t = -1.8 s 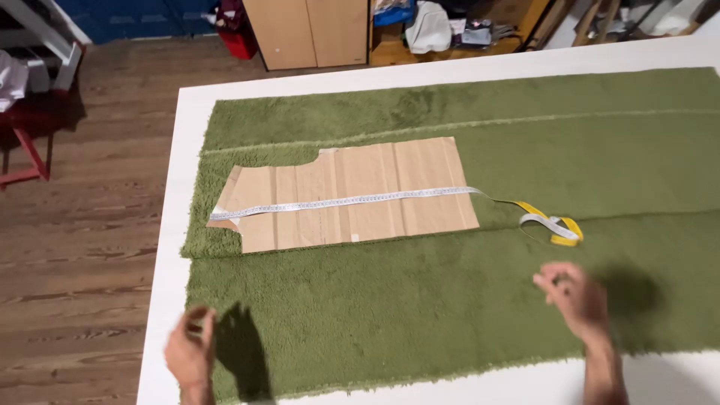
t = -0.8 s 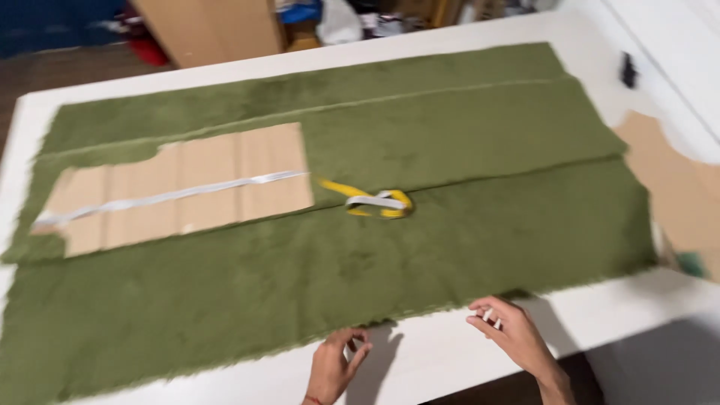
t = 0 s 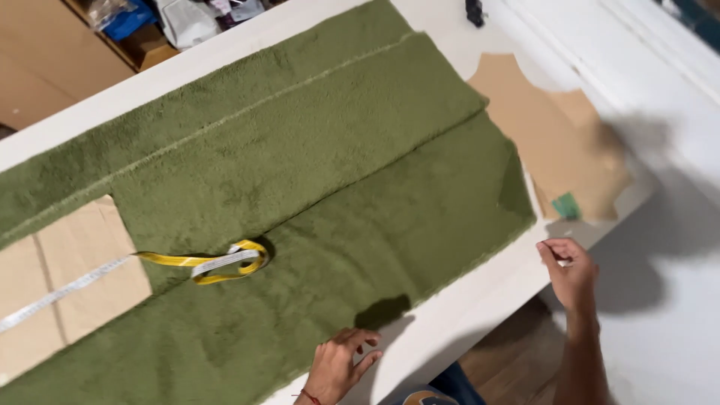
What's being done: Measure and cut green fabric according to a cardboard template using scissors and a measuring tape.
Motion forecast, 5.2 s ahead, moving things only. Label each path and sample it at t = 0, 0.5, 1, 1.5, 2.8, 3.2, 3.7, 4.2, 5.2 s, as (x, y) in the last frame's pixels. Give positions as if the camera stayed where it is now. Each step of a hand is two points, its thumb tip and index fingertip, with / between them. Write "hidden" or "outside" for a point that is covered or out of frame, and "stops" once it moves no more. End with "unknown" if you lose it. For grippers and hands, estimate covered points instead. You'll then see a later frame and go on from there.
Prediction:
smooth brown paper pattern piece: (546, 137) (557, 143) (558, 130) (521, 135) hidden hidden hidden hidden hidden
left hand: (378, 350)/(373, 337) (502, 302)/(493, 289) (532, 247)/(510, 212) (508, 320)/(515, 290) outside outside outside outside outside
right hand: (539, 246)/(542, 243) (530, 209)/(547, 180) (567, 177)/(568, 170) (518, 175)/(529, 163) (128, 403)/(122, 390) outside outside outside outside

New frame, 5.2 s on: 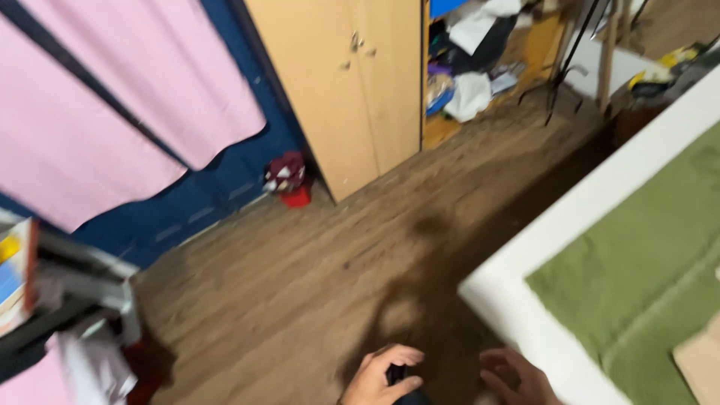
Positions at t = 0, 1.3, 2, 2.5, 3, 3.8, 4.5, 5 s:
plain wooden block with a center hole: hidden hidden hidden (546, 6) (577, 43) (587, 268) outside outside
wooden block with handwriting: hidden hidden hidden hidden (580, 33) outside outside outside
left hand: (417, 374)/(415, 349) (412, 116)/(420, 117) (431, 112)/(428, 112) (497, 37)/(498, 35) (565, 18)/(603, 40) outside outside outside
right hand: (483, 372)/(486, 353) (493, 5)/outside (484, 10)/(485, 5) (538, 12)/(554, 13) (555, 42)/(577, 48) (584, 237)/(592, 282) outside outside

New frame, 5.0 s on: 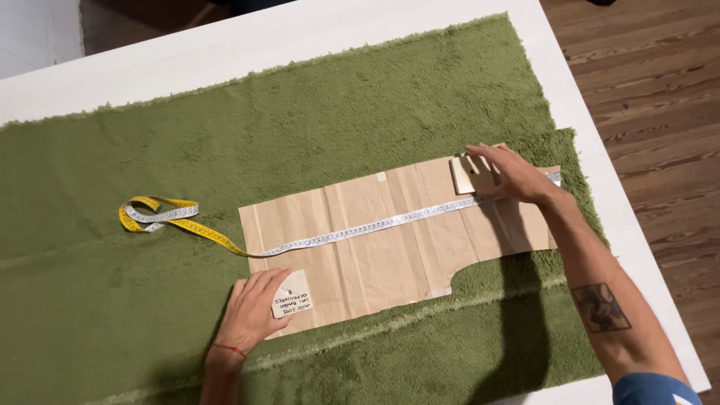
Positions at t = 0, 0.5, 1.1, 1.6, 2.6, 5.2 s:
plain wooden block with a center hole: (471, 174) (475, 165) (551, 263) stops
wooden block with handwriting: (291, 294) (291, 291) outside stops
left hand: (287, 316)/(287, 272) (285, 319)/(286, 270) (421, 374)/(411, 342) outside (621, 177)/(582, 159) (550, 9)/(548, 32)
right hand: (476, 201)/(469, 149) (485, 194)/(475, 137) (663, 293)/(697, 259) outside outside unknown

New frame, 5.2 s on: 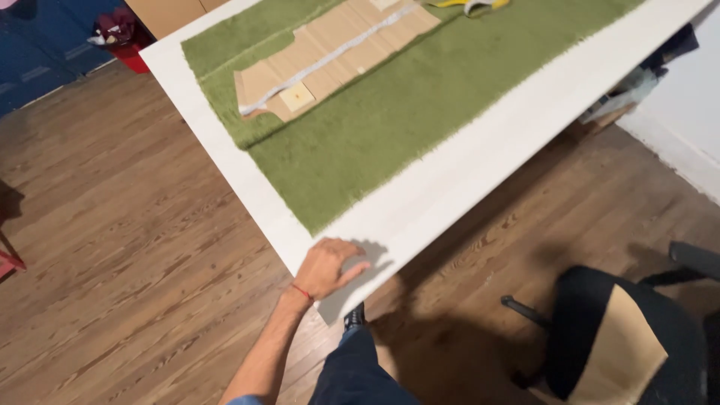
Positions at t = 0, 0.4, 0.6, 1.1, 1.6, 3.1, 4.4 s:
yellow and white measuring tape: (407, 10) (407, 10) (407, 10) outside (409, 11) (447, 93) (428, 114)
gold-handled scissors: hidden hidden (394, 247) (416, 207) (416, 177) stops
left hand: (366, 267)/(359, 257) (291, 138)/(293, 134) (278, 111)/(278, 102) (285, 113)/(278, 114) (274, 70)/(270, 64) (381, 144)/(375, 142) (416, 132)/(415, 123)

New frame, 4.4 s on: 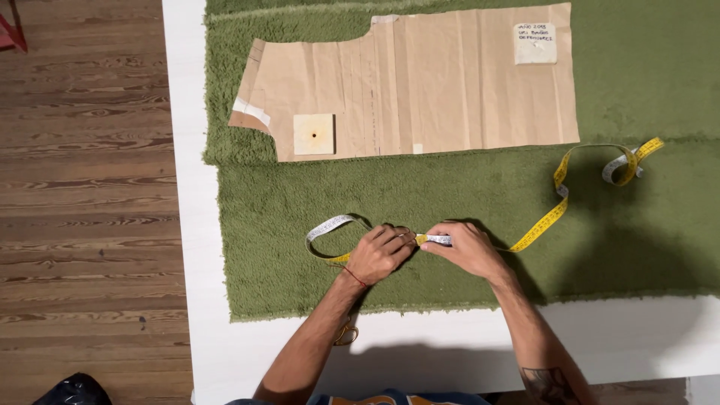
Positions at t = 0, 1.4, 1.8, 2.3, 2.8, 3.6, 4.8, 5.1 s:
yellow and white measuring tape: (436, 240) (470, 224) (467, 226) (459, 227) (453, 231) (452, 229) (452, 270) (465, 256)
left hand: (404, 252)/(411, 242) (342, 264)/(342, 238) (336, 231)/(339, 223) (331, 232)/(332, 226) (327, 233)/(326, 228) (327, 234)/(322, 233) (447, 305)/(436, 279) (443, 313)/(444, 306)
right hand: (426, 247)/(431, 239) (508, 233)/(507, 229) (507, 237)/(506, 229) (496, 237)/(496, 228) (493, 244)/(489, 232) (490, 235)/(488, 230) (446, 298)/(453, 290) (454, 300)/(461, 294)

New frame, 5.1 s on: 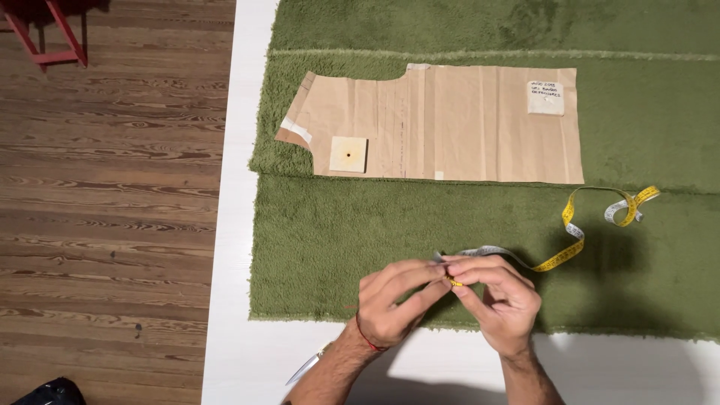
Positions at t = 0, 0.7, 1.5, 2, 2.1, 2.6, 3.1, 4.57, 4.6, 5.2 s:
yellow and white measuring tape: (464, 261) (443, 256) (439, 265) (461, 261) (460, 258) (437, 243) (416, 212) (414, 195) (415, 195) (414, 200)
left hand: (443, 290)/(444, 280) (427, 259)/(431, 242) (422, 261)/(419, 253) (340, 242)/(348, 238) (316, 240)/(323, 234) (369, 69)/(370, 62) (412, 60)/(412, 51) (416, 65)/(407, 51) (415, 65)/(406, 53) (420, 94)/(415, 70)
right hand: (453, 286)/(459, 278) (448, 260)/(444, 250) (436, 263)/(436, 261) (457, 242)/(457, 244) (459, 238)/(457, 239) (430, 216)/(431, 209) (415, 194)/(418, 185) (413, 195)/(416, 174) (413, 195)/(416, 175) (413, 199)/(415, 180)

